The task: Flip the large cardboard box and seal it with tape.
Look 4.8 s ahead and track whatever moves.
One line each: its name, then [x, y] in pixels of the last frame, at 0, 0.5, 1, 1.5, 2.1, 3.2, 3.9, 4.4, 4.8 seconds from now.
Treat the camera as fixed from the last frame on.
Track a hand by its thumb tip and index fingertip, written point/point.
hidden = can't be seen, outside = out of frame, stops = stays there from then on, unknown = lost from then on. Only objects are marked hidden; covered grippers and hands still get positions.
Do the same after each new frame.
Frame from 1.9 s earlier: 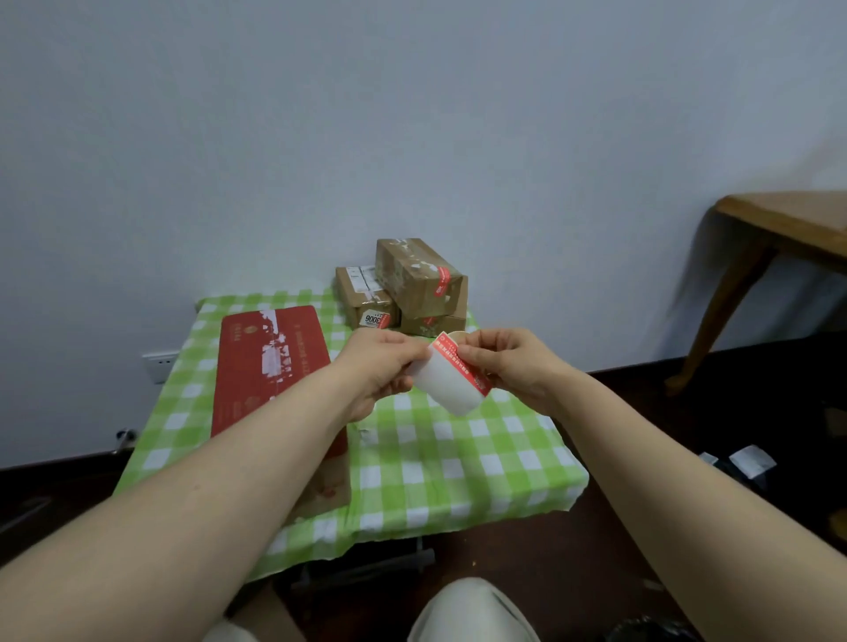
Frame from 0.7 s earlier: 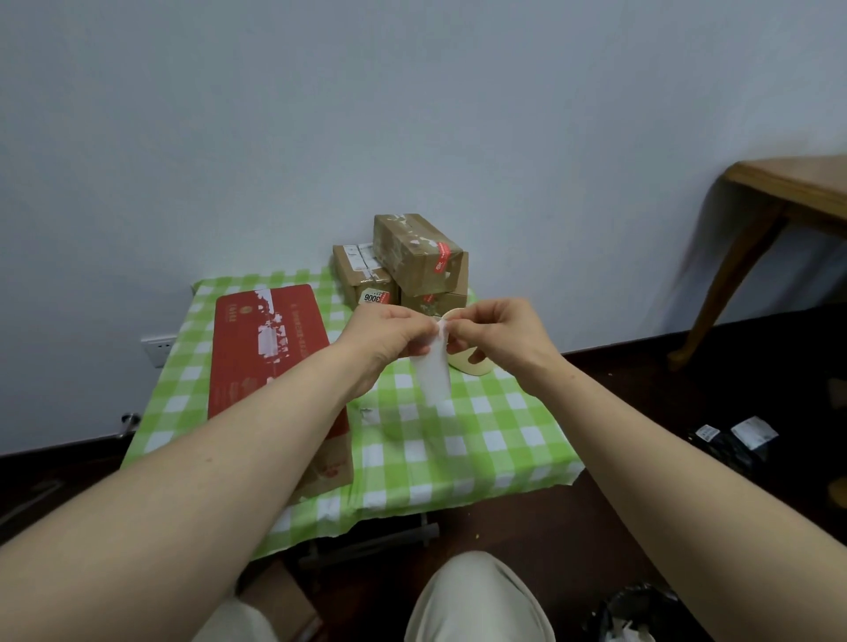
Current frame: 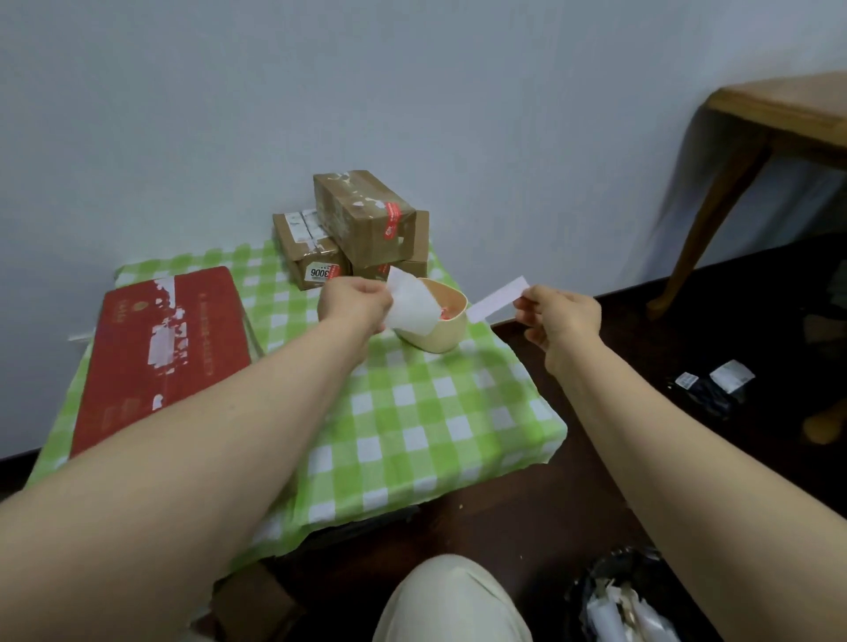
large red and brown cardboard box: [165, 357] [165, 357] [165, 357] [165, 357] [204, 393] [178, 394] [171, 420] stops
red sealing tape strip: [498, 299] [483, 278] [443, 267] [279, 258] [254, 296] [242, 216] [138, 285] [159, 311] [187, 319]
white backing paper: [412, 302] [443, 310] [434, 307] stops
left hand: [383, 301]/[387, 290] [424, 299]/[438, 296] [414, 250]/[425, 295] [246, 248]/[254, 293] [100, 382]/[72, 396] [64, 341]/[51, 364] [64, 272]/[145, 352] [117, 305]/[114, 306] [156, 323]/[149, 315]
right hand: [526, 294]/[527, 297] [509, 277]/[508, 279] [473, 257]/[471, 255] [308, 261]/[311, 259] [295, 302]/[293, 307] [243, 227]/[284, 273] [184, 256]/[150, 239] [229, 318]/[174, 302] [212, 317]/[223, 308]

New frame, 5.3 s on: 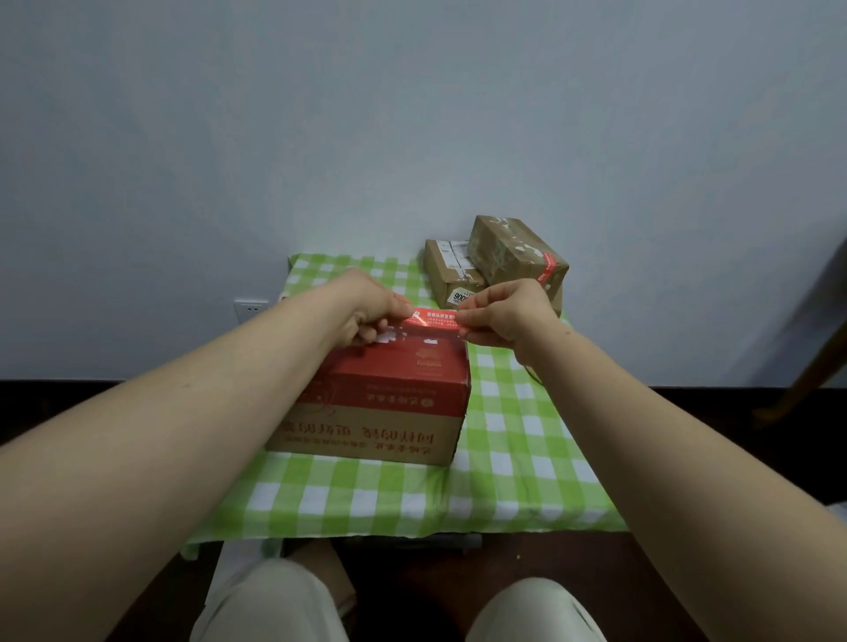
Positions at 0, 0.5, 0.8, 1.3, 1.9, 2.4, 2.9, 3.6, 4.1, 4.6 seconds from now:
red sealing tape strip: [433, 319] [431, 330] [431, 335] [427, 335] [429, 340] [428, 343] [429, 343] [426, 341] stops
left hand: [413, 316]/[408, 314] [417, 322]/[395, 319] [419, 328]/[400, 322] [416, 333]/[399, 325] [415, 339]/[400, 331] [416, 338]/[406, 336] [418, 339]/[388, 327] [426, 407]/[425, 316] [413, 404]/[415, 309] [406, 405]/[404, 317]
right hand: [457, 321]/[461, 319] [449, 333]/[454, 326] [451, 341]/[458, 329] [447, 343]/[458, 330] [448, 348]/[461, 331] [446, 349]/[456, 334] [448, 348]/[470, 337] [411, 401]/[429, 319] [432, 399]/[447, 316] [439, 409]/[448, 324]

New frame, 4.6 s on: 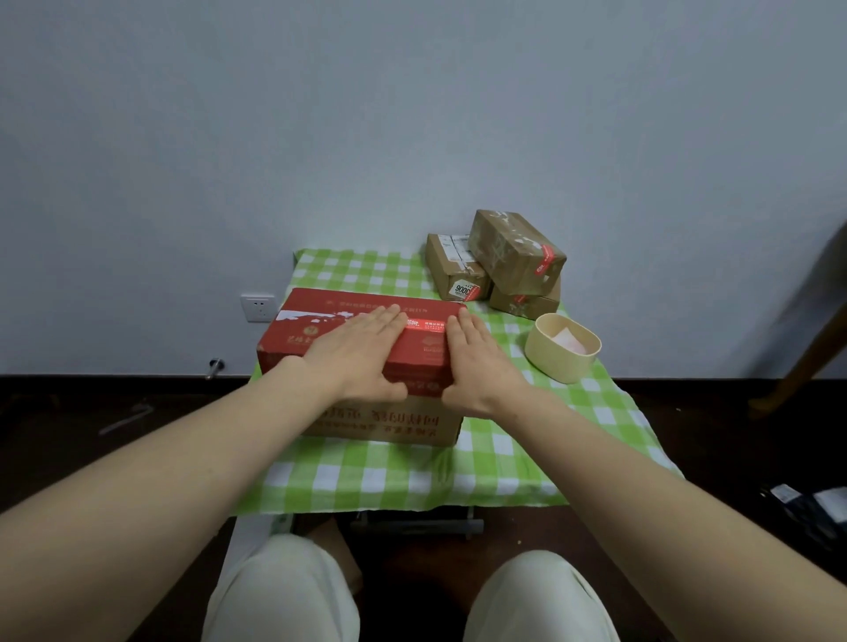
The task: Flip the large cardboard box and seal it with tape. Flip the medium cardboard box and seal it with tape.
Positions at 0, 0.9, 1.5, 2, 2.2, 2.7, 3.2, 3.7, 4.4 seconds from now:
large red and brown cardboard box: [365, 364] [368, 366] [366, 327] [373, 250] [358, 240] [348, 248] [346, 257] stops
medium brown cardboard box: [516, 250] [516, 250] [516, 250] [516, 250] [516, 250] [516, 250] [516, 250] [514, 250] [464, 337]
left hand: [413, 385]/[410, 303] [309, 301]/[288, 317] [288, 250]/[295, 258] [369, 279]/[359, 279] [342, 250]/[337, 251] [323, 245]/[319, 253] [398, 229]/[380, 204] [437, 236]/[426, 225] [440, 281]/[443, 271]
right hand: [443, 389]/[451, 310] [462, 377]/[465, 322] [448, 321]/[468, 300] [420, 274]/[420, 293] [391, 253]/[395, 271] [376, 252]/[374, 263] [484, 231]/[505, 213] [505, 259]/[563, 235] [490, 373]/[523, 272]

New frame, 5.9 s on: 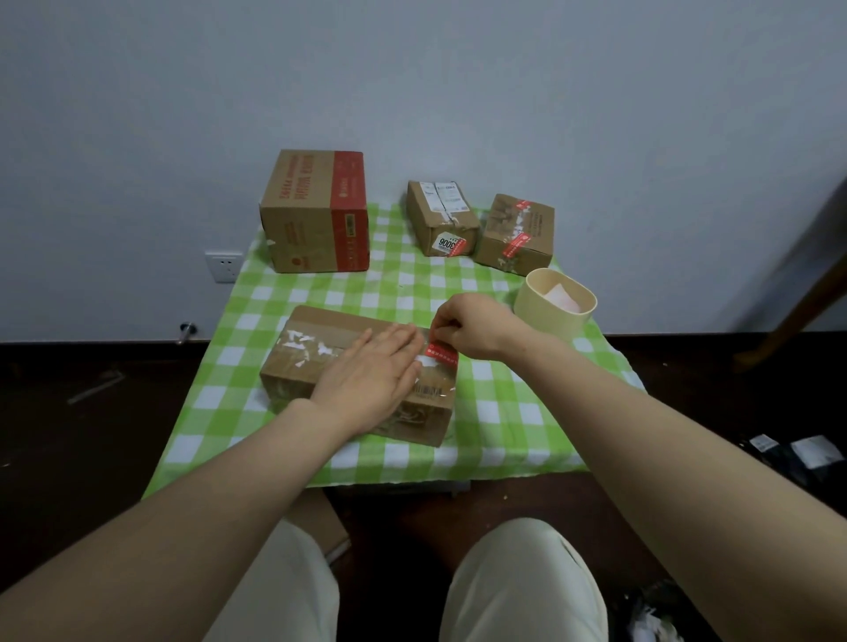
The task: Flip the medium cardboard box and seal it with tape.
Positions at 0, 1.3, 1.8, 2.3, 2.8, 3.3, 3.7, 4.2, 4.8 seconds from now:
red sealing tape strip: [441, 353] [440, 355] [442, 355] [444, 354] [447, 354] [451, 351] [460, 350] [456, 362] [473, 360]
right hand: [441, 326]/[432, 332] [432, 343]/[427, 336] [435, 336]/[433, 331] [438, 335]/[434, 331] [449, 334]/[444, 335] [456, 329]/[453, 328] [474, 330]/[468, 332] [451, 316]/[475, 339] [488, 360]/[497, 347]

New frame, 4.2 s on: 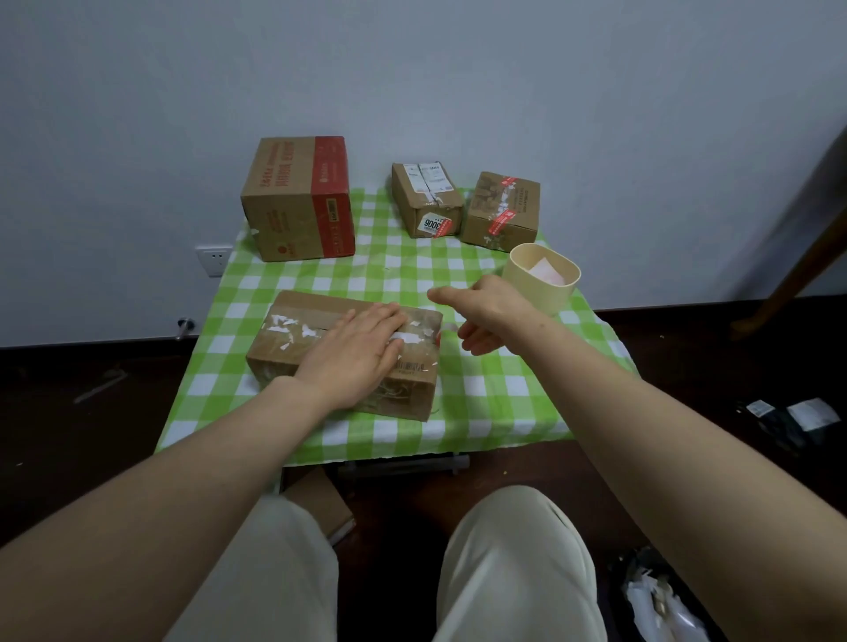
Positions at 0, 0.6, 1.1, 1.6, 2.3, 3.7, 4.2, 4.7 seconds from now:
red sealing tape strip: [438, 338] [454, 334] [458, 339] [458, 341] [462, 345] [464, 357] stops
right hand: [430, 292]/[457, 314] [469, 334]/[477, 321] [474, 337]/[480, 321] [475, 335]/[483, 319] [483, 341]/[484, 336] [491, 357]/[491, 354] [493, 359]/[496, 357] [497, 361]/[499, 358]

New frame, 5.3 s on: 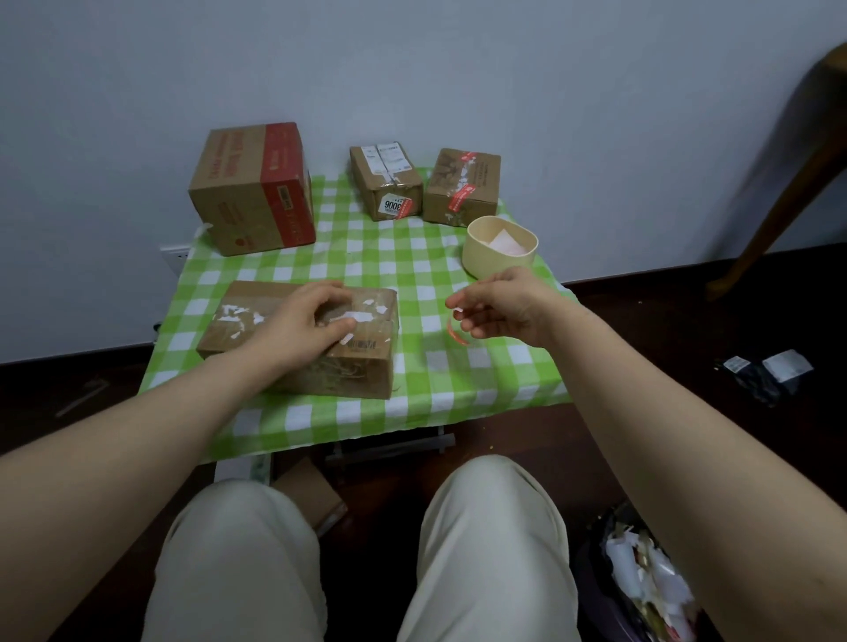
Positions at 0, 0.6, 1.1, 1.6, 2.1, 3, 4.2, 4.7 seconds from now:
red sealing tape strip: [455, 330] [386, 286] [348, 300] [326, 280] [300, 288] [297, 314] [291, 317] hidden
left hand: [354, 316]/[355, 292] [385, 300]/[377, 265] [351, 304]/[364, 303] [298, 278]/[312, 267] [273, 283]/[275, 279] [279, 299]/[261, 281] [279, 370]/[273, 291] [306, 374]/[295, 292]
right hand: [455, 306]/[450, 308] [398, 277]/[387, 274] [346, 295]/[363, 294] [351, 280]/[354, 281] [328, 287]/[332, 292] [328, 307]/[324, 319] [293, 368]/[314, 298] [275, 379]/[289, 303]

